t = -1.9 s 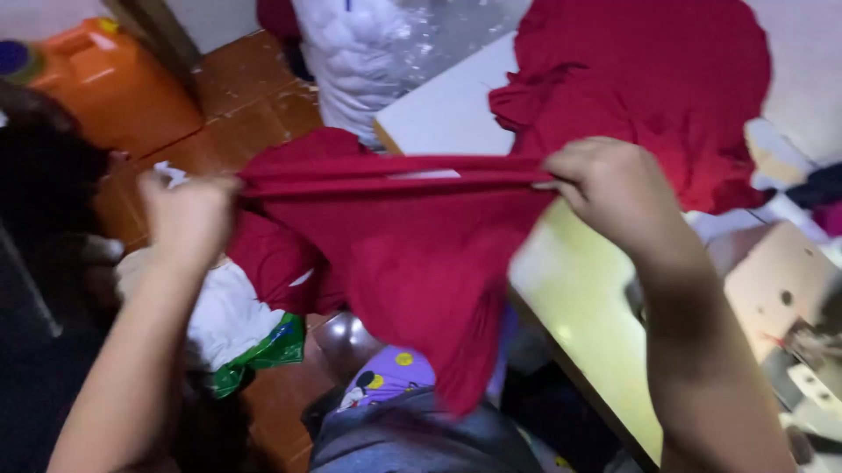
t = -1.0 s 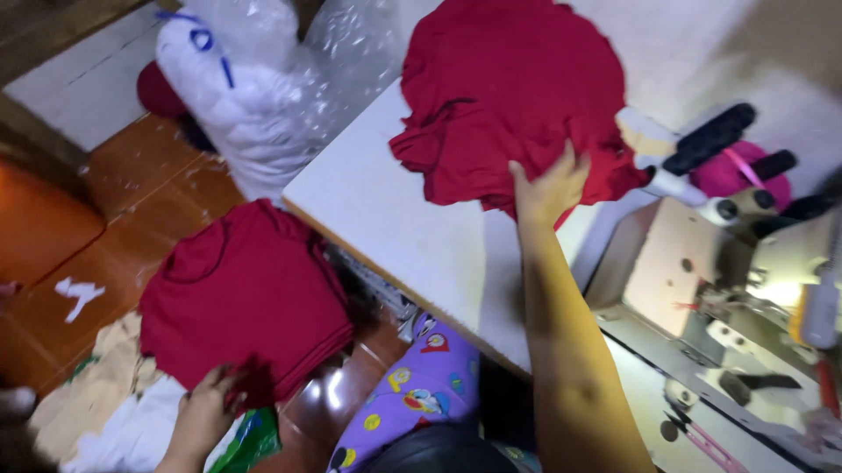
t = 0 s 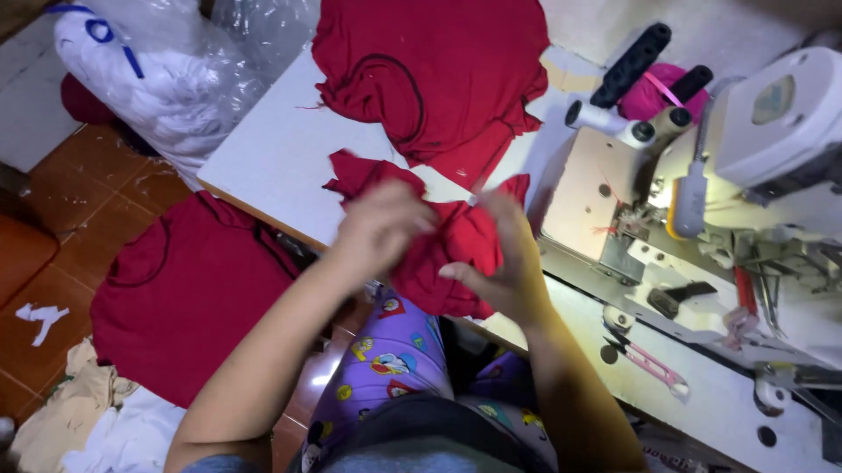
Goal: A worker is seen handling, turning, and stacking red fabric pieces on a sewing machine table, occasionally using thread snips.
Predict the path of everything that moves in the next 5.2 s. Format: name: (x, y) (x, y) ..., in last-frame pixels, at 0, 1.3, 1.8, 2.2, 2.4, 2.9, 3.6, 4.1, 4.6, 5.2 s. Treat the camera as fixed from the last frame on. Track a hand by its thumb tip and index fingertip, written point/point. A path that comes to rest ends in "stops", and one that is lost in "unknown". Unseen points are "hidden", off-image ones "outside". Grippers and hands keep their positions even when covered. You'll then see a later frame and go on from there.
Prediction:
red T-shirt with white print: (441, 243) (479, 216) (500, 218) (504, 215) (535, 267) (534, 252) (526, 259) (528, 274) (540, 273) (536, 277)
left hand: (420, 223)/(434, 226) (612, 262)/(610, 260) (569, 292)/(576, 294) (533, 242)/(546, 247) (545, 240)/(538, 225) (537, 269)/(565, 271) (532, 290)/(545, 305) (580, 220)/(582, 217) (643, 190)/(632, 195) (639, 186)/(632, 196)
right hand: (438, 270)/(477, 202) (575, 308)/(572, 301) (557, 309)/(569, 287) (633, 301)/(611, 297) (653, 302)/(660, 299) (667, 306)/(645, 308) (634, 333)/(650, 356) (545, 361)/(539, 370) (588, 329)/(587, 311) (591, 329)/(594, 311)

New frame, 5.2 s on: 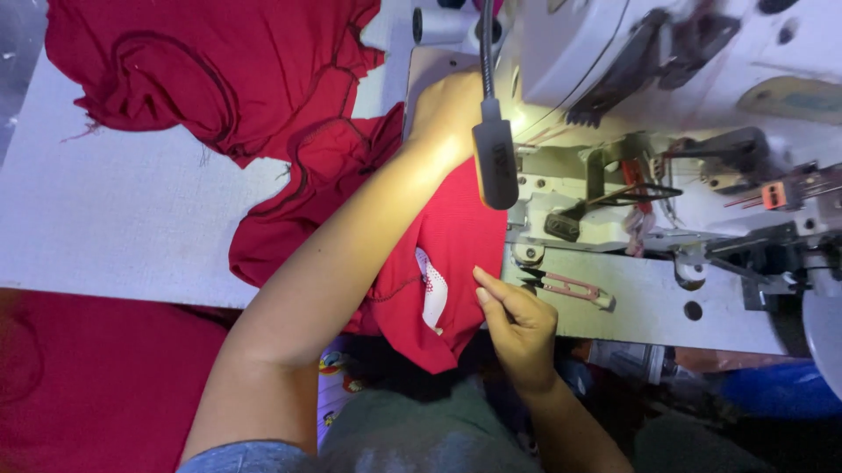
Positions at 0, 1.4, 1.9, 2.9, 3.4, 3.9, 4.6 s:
red T-shirt with white print: (401, 263) (394, 205) (308, 224) (382, 273) (389, 238) (377, 200) (371, 209)
left hand: (492, 106)/(491, 120) (404, 258)/(411, 252) (126, 196)/(149, 165) (429, 239)/(399, 136) (358, 174)/(350, 162) (339, 101)/(326, 60) (365, 219)/(367, 196)
right hand: (482, 292)/(479, 273) (507, 246)/(502, 215) (495, 223)/(486, 204) (459, 399)/(446, 375) (463, 364)/(450, 354) (499, 289)/(470, 267) (495, 211)/(485, 196)

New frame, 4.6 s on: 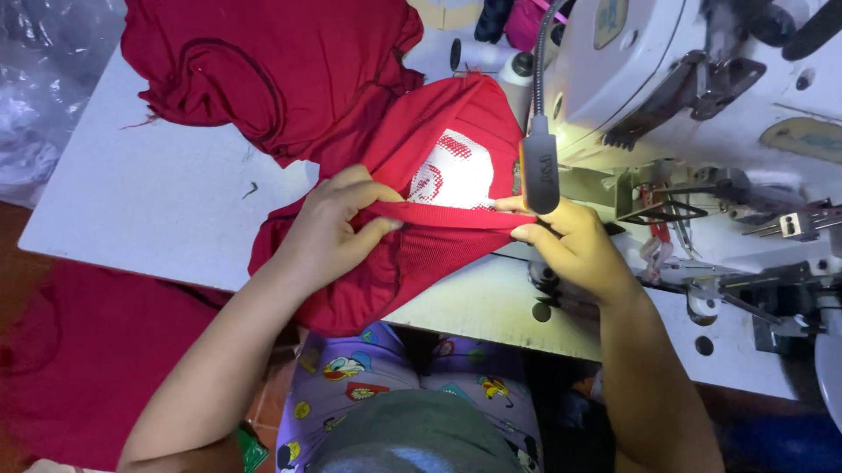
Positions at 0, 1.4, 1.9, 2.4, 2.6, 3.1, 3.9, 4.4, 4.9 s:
red T-shirt with white print: (401, 217) (419, 226) (411, 191) (377, 217) (376, 209) (366, 217) (409, 231) (402, 234) (432, 229)
left hand: (395, 226)/(399, 204) (404, 182)/(430, 194) (442, 265)/(432, 259) (285, 116)/(307, 117) (299, 98)/(307, 98) (291, 124)/(249, 165) (437, 361)/(430, 339) (491, 224)/(507, 187) (498, 167)/(512, 131)
right hand: (516, 229)/(508, 215) (488, 329)/(472, 331) (513, 270)/(494, 264) (513, 226)/(506, 188) (519, 209)/(503, 189) (518, 206)/(511, 217) (472, 350)/(459, 347) (475, 360)/(456, 358) (496, 307)/(482, 296)

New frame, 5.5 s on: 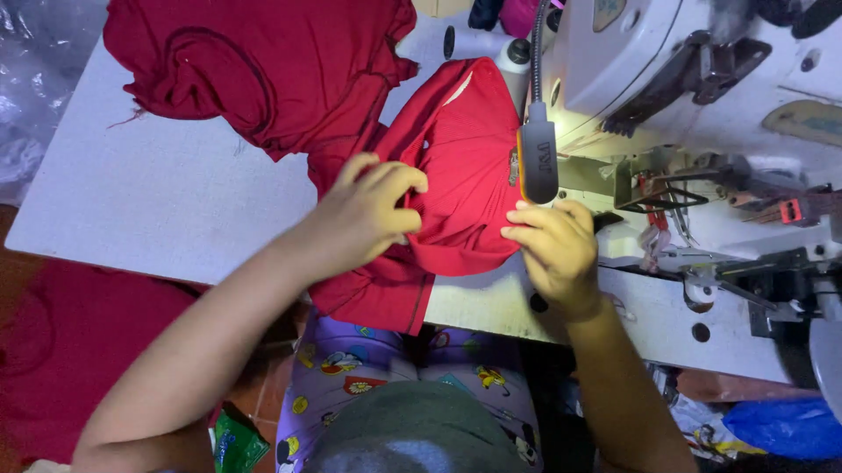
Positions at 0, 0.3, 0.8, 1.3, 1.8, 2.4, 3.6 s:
red T-shirt with white print: (428, 197) (380, 200) (415, 240) (420, 256) (432, 219) (421, 181) (432, 214)
left hand: (399, 239)/(406, 225) (281, 128)/(282, 52) outside (468, 215)/(500, 172) (488, 146)/(495, 114) (408, 218)/(401, 213) (489, 183)/(493, 129)
right hand: (513, 234)/(503, 233) (515, 217)/(534, 224) (483, 373)/(453, 358) (452, 395)/(447, 396) (484, 313)/(469, 309) (506, 248)/(491, 248) (493, 307)/(479, 305)

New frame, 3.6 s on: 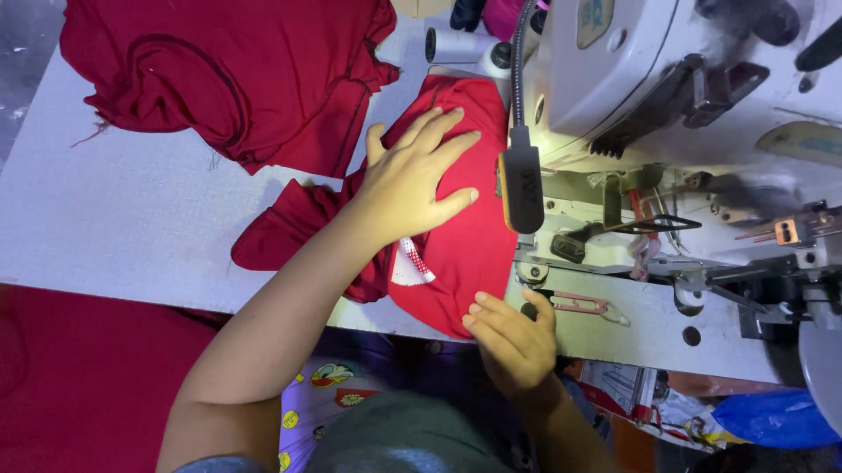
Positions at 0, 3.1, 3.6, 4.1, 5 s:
red T-shirt with white print: (414, 230) (377, 202) (375, 200) (347, 219) (371, 230)
pink thread snips: (579, 305) hidden hidden hidden (602, 331)
left hand: (473, 194)/(476, 139) (435, 195)/(427, 172) (423, 204)/(416, 174) (432, 206)/(418, 198) (330, 152)/(334, 137)

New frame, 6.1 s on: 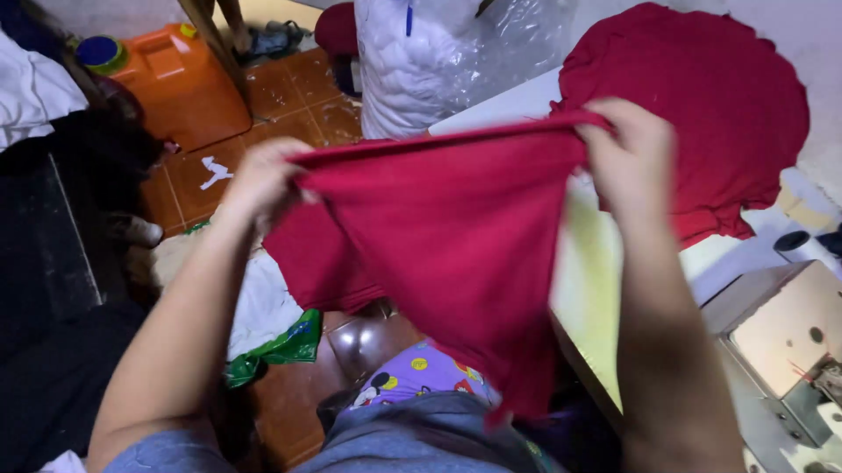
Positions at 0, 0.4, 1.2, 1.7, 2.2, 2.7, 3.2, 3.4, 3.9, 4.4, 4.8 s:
red T-shirt with white print: (454, 230) (325, 172) (347, 216) stops
red T-shirt with white print: (697, 105) (697, 105) (673, 109) (555, 308) (697, 292) (633, 258) (647, 257) (657, 258) (628, 258) (630, 247) (630, 267)
left hand: (308, 181)/(320, 158) (207, 214)/(228, 196) (415, 212)/(427, 204) (667, 297)/(719, 301) outside (727, 337)/(731, 313) (754, 291)/(754, 298) (750, 302)/(762, 302) (724, 249)/(731, 248) (654, 315)/(657, 321) (617, 239)/(623, 241)
right hand: (591, 130)/(584, 116) (448, 211)/(428, 191) (607, 188)/(630, 186) unknown

